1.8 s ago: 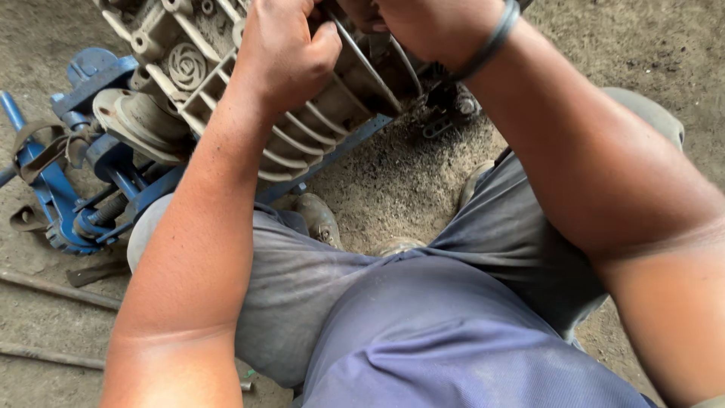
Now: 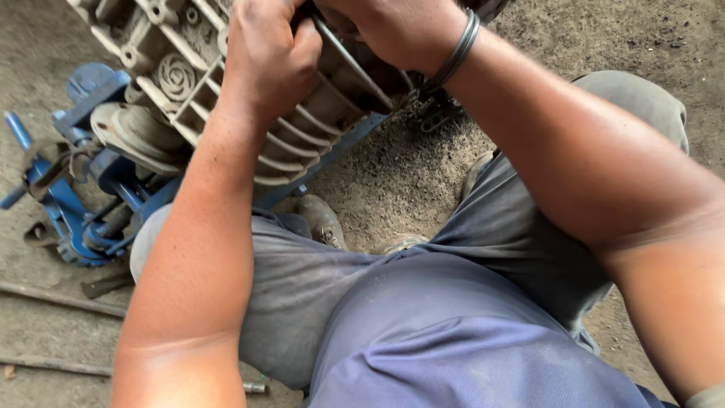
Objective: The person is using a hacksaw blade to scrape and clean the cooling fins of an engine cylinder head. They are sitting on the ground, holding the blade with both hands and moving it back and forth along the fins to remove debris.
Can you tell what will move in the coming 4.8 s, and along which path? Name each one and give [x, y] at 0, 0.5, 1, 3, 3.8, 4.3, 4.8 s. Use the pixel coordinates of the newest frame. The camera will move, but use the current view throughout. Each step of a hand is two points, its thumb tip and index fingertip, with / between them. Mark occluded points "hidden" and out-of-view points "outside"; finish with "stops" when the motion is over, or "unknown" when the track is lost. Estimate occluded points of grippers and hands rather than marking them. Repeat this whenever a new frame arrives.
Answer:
orange hacksaw blade: hidden hidden hidden [340, 11] hidden hidden [477, 121]
left hand: [292, 31]/[302, 27] [292, 33]/[297, 39] [298, 30]/[308, 24] [290, 22]/outside [311, 21]/[307, 19] [361, 56]/[356, 39] [323, 15]/[322, 17]

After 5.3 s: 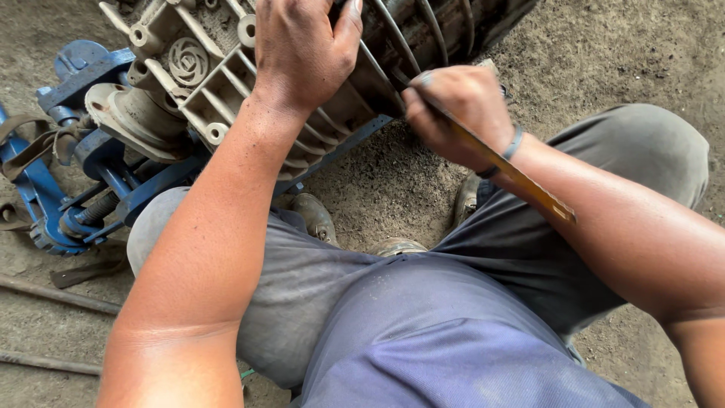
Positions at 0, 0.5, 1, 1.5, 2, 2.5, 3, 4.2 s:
orange hacksaw blade: [487, 153] [487, 128] [483, 118] [445, 10] [414, 14] [409, 12] [418, 13] [443, 15]
left hand: [349, 1]/outside [348, 1]/outside [339, 7]/[348, 1] [339, 7]/[346, 6] outside/[336, 16] [334, 5]/[348, 0] [329, 2]/outside [368, 33]/[368, 35]
right hand: [409, 95]/[414, 99] [405, 81]/[410, 88] [399, 83]/[404, 79] [399, 30]/[408, 22] [385, 54]/[390, 48] [378, 47]/[381, 41] [386, 44]/[392, 41] [392, 49]/[398, 37]

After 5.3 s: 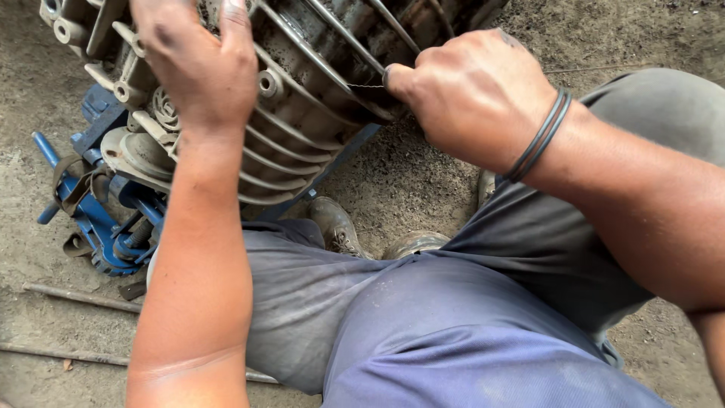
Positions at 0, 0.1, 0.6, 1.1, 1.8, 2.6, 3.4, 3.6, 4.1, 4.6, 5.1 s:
orange hacksaw blade: [557, 71] [552, 71] [547, 76] [535, 68] [530, 52] [523, 122] [352, 70] [344, 63] [344, 67] [343, 66] [354, 79]
left hand: outside outside outside outside outside [234, 13]/outside [242, 12]/outside [248, 10]/outside [235, 10]/outside [241, 13]/outside [239, 15]/outside
right hand: [419, 91]/[418, 91] [421, 94]/[422, 93] [414, 91]/[409, 89] [402, 93]/[392, 88] [406, 88]/[400, 86] [375, 75]/[382, 67] [425, 93]/[374, 67] [421, 86]/[363, 62] [399, 95]/[365, 68] [399, 95]/[354, 71] [421, 97]/[358, 73]

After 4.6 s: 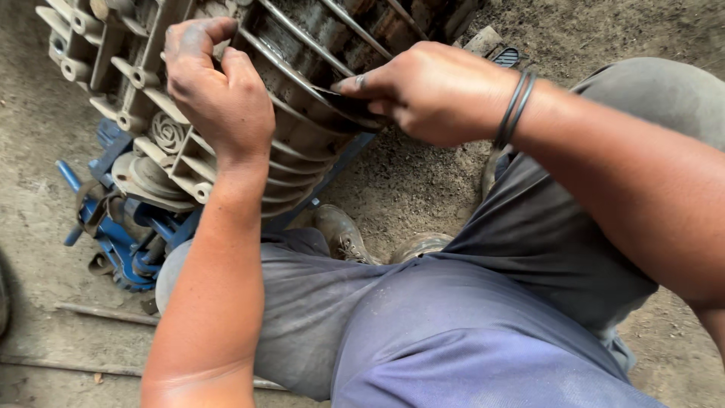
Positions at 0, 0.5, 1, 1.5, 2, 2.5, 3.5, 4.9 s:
orange hacksaw blade: [325, 91] [337, 101] [304, 67] [287, 136] [322, 86] [315, 82] [303, 69] [266, 29]
left hand: [226, 51]/[231, 29] [225, 54]/[232, 29] [224, 57]/[229, 32] [222, 56]/[228, 31] [221, 50]/[233, 26] [219, 50]/[231, 30] [225, 52]/[236, 29] [277, 44]/[273, 51]
right hand: [383, 111]/[337, 93] [403, 112]/[340, 95] [369, 99]/[325, 74] [373, 132]/[302, 120] [383, 99]/[341, 83] [380, 101]/[339, 85] [352, 79]/[316, 59] [318, 8]/[301, 14]

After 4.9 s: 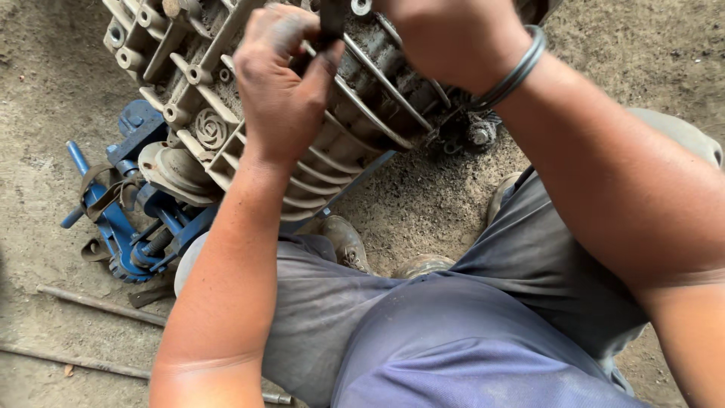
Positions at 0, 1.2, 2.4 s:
orange hacksaw blade: [332, 19] [238, 14] [298, 18]
left hand: [337, 34]/[332, 40] [349, 73]/[342, 54] [344, 67]/[341, 52]
right hand: [382, 9]/[365, 11] [337, 61]/[326, 48] [328, 34]/[333, 42]

